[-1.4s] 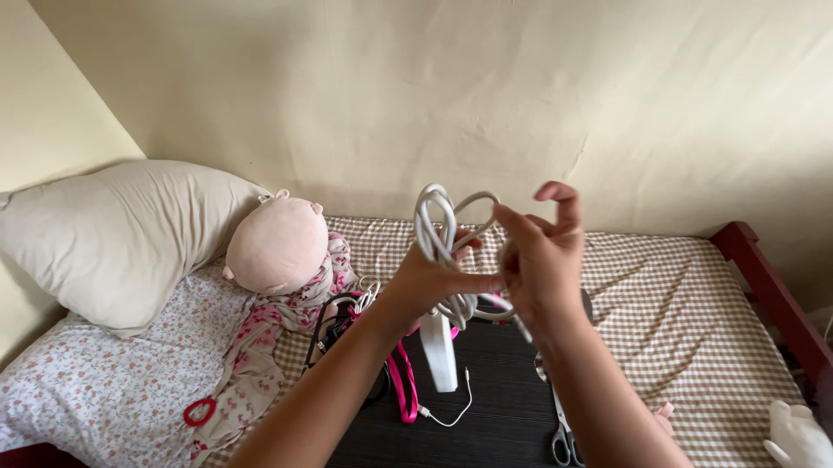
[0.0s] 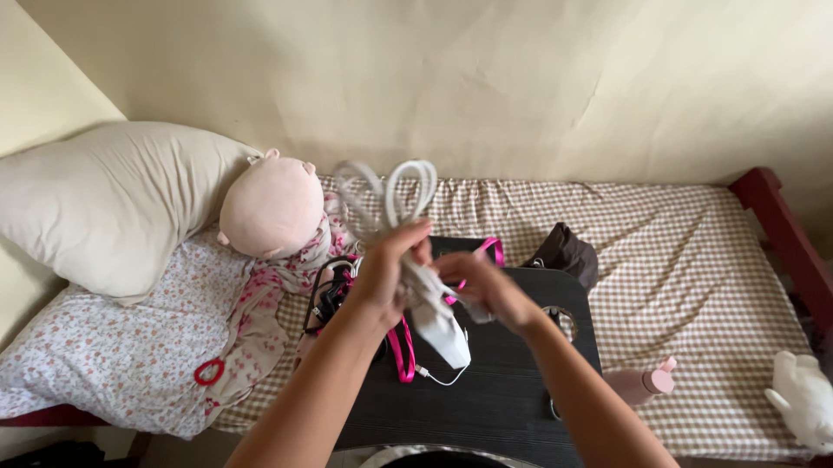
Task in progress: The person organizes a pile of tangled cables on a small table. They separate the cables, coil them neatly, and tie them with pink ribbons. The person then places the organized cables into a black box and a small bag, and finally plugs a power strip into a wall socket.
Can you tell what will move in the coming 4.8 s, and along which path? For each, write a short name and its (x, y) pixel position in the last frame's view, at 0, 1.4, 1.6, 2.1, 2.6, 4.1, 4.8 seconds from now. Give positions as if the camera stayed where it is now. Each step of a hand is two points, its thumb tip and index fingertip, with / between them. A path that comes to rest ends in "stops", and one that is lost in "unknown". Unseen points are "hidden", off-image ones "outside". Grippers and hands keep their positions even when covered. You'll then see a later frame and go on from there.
white power strip with cord: (427, 292) (441, 327) (444, 340) (434, 296) (459, 327) (472, 352) (457, 346)
pink ribbon: (401, 354) (395, 279) (405, 266) (403, 231) (496, 260) (484, 295) (471, 298)
left hand: (430, 221)/(422, 239) (486, 303)/(485, 305) (496, 302)/(489, 317) (456, 225)/(461, 269) (509, 281)/(492, 297) (498, 290)/(476, 285) (472, 294)/(484, 296)
right hand: (476, 263)/(449, 263) (463, 293)/(448, 296) (477, 305)/(466, 305) (467, 276)/(459, 284) (508, 224)/(514, 252) (496, 305)/(495, 299) (492, 268)/(495, 266)

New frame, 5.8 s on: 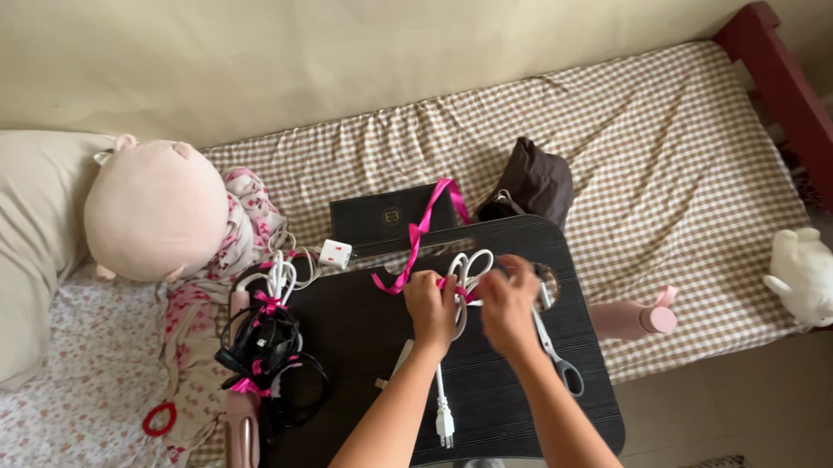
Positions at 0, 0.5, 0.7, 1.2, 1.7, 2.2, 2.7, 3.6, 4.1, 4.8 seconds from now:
white power strip with cord: (456, 319) (436, 337) (434, 341) (454, 340) (454, 328) (455, 327) stops
pink ribbon: (458, 290) (466, 271) (463, 268) (472, 285) (469, 273) (476, 273) (481, 289) (468, 281) (470, 288) (462, 290)
left hand: (453, 278)/(444, 283) (449, 267)/(462, 274) (445, 259)/(464, 275) (453, 259)/(470, 272) (469, 274)/(474, 268) (466, 270)/(474, 277) (468, 288)/(469, 284) (458, 267)/(460, 265) (441, 266)/(443, 263) (418, 255)/(421, 256)
right hand: (482, 285)/(482, 286) (456, 304)/(454, 279) (458, 294)/(456, 276) (498, 269)/(487, 279) (474, 281)/(488, 265) (473, 287)/(481, 265) (487, 279)/(485, 272) (493, 287)/(492, 281) (508, 300)/(508, 299) (478, 300)/(490, 325)

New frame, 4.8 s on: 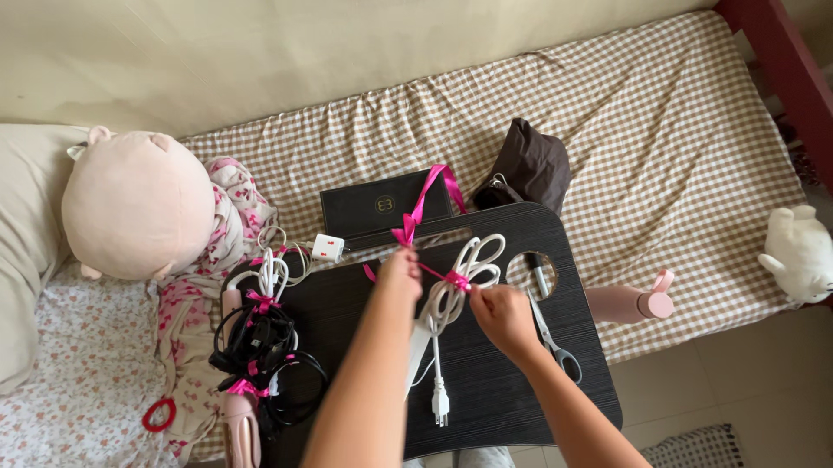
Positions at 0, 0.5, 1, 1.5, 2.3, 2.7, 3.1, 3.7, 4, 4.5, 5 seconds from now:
pink ribbon: (454, 279) (460, 290) (477, 287) (471, 291) (466, 286) (467, 292) (465, 291) (469, 294) (470, 290) (470, 297) (476, 296)
left hand: (409, 244)/(412, 245) (418, 249)/(428, 255) (470, 286)/(484, 273) (463, 285)/(468, 283) (459, 276)/(468, 261) (426, 248)/(443, 285) (443, 286)/(434, 287) (456, 286)/(467, 291) (455, 286)/(461, 278) (421, 288)/(412, 287) (448, 270)/(463, 282)
right hand: (470, 291)/(482, 316) (481, 298)/(482, 315) (479, 286)/(490, 273) (485, 278)/(484, 270) (474, 294)/(469, 297) (502, 279)/(495, 289) (478, 298)/(486, 309) (483, 294)/(477, 311) (480, 294)/(468, 296) (484, 295)/(485, 294) (485, 310)/(486, 310)

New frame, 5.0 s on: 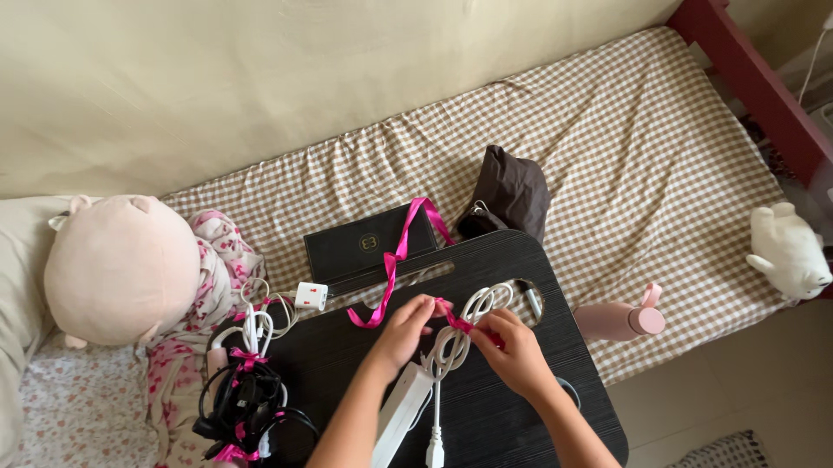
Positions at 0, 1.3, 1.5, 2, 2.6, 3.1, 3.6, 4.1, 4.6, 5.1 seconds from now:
white power strip with cord: (440, 358) (416, 393) (412, 379) (463, 377) (458, 395) (459, 387) stops
pink ribbon: (394, 257) (394, 257) (394, 257) (394, 257) (394, 257) (394, 257) (394, 257) (394, 257) (397, 272) (601, 196)
short white USB cable: (419, 419) (419, 419) (419, 419) (419, 419) (395, 413) (348, 411) (390, 429) (369, 423) (391, 419) (374, 425)
left hand: (431, 299)/(448, 309) (425, 412)/(399, 363) (417, 409)/(397, 390) (468, 399)/(462, 389) (389, 425)/(385, 424) (322, 418)/(336, 411) (391, 430)/(394, 428) (367, 415)/(374, 418) (389, 411)/(389, 413) (382, 412)/(373, 410)
right hand: (472, 336)/(474, 336) (533, 370)/(541, 345) (491, 390)/(490, 369) (466, 386)/(473, 349) (449, 399)/(445, 356) (394, 403)/(392, 411) (398, 423)/(410, 426) (376, 405)/(387, 408) (373, 340)/(364, 317) (613, 308)/(608, 302)

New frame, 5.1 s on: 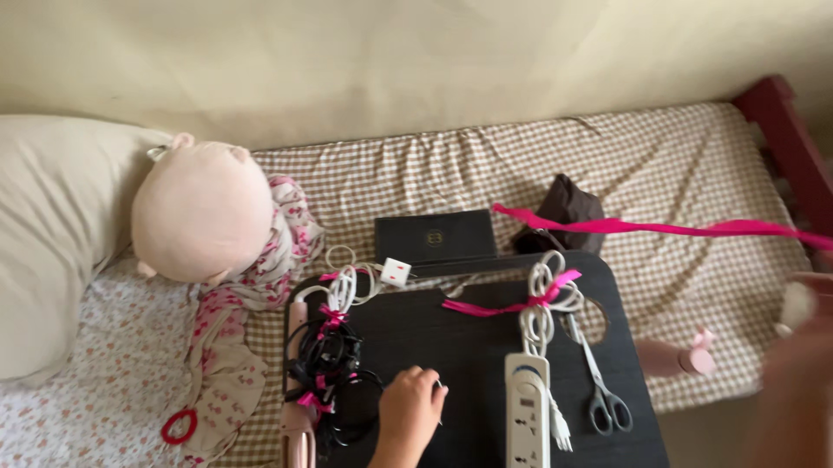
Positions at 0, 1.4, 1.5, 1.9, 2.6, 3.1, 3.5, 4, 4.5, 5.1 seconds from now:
pink ribbon: (677, 230) (398, 340) (451, 427) stops
short white USB cable: (439, 396) hidden hidden hidden (441, 427) (441, 427) (441, 427) hidden hidden hidden
dark brown drawstring bag: (565, 218) (565, 218) (547, 221) (568, 192) (480, 366) outside outside outside outside outside
black cable bundle tied with ribbon: (327, 367) (327, 367) (327, 367) (327, 367) (327, 367) (327, 367) (349, 395) (432, 364) (457, 393) (457, 393)
small white cable bundle tied with ribbon: hidden hidden hidden hidden hidden hidden hidden (314, 392) (314, 392) (342, 378)
left hand: (442, 388)/(433, 385) (429, 374)/(421, 360) (446, 374)/(437, 355) (473, 279)/(472, 259) (487, 327)/(449, 286) outside outside outside outside/(125, 462) outside/(135, 459)
right hand: (684, 331)/(676, 326) (549, 251)/(546, 247) (532, 247)/(530, 253) (580, 186)/(576, 176) (577, 371)/(556, 290) (399, 353)/(385, 341) (373, 391)/(294, 368) (447, 361)/(393, 355) (369, 379)/(327, 356) (359, 394)/(318, 362)

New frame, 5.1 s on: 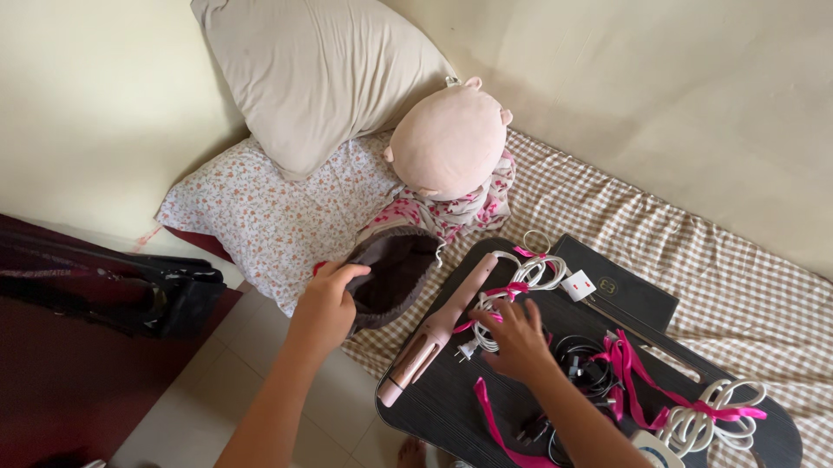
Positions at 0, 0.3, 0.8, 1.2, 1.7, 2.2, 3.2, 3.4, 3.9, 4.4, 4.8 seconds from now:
dark brown drawstring bag: (388, 273) (387, 267) (379, 262) (355, 262) (357, 259) (436, 212) (539, 294) (600, 352) (600, 330) (511, 302) (493, 277)
pink curling iron with white cord: (439, 328) (439, 328) (441, 329) (447, 339) (470, 320) (550, 301) (576, 398) (622, 394) (595, 299) (565, 337) (550, 272)
small white cable bundle tied with ribbon: (501, 328) (523, 341) (561, 392) stops
left hand: (340, 290)/(364, 268) (343, 293)/(361, 260) (354, 294)/(368, 251) (330, 299)/(343, 252) (328, 287)/(335, 240) (416, 238)/(446, 187) (541, 382)/(622, 375) (549, 450)/(648, 454) (570, 276)/(605, 272) (536, 236)/(567, 238) (468, 225)/(515, 191)
right hand: (486, 352)/(475, 305) (544, 342)/(520, 324) (518, 304)/(469, 269) (513, 310)/(481, 297) (551, 350)/(539, 319) (617, 419)/(589, 362) (560, 342)/(549, 355) (549, 287)/(530, 292) (519, 295)/(510, 291) (556, 337)/(584, 276) (597, 265)/(588, 260)

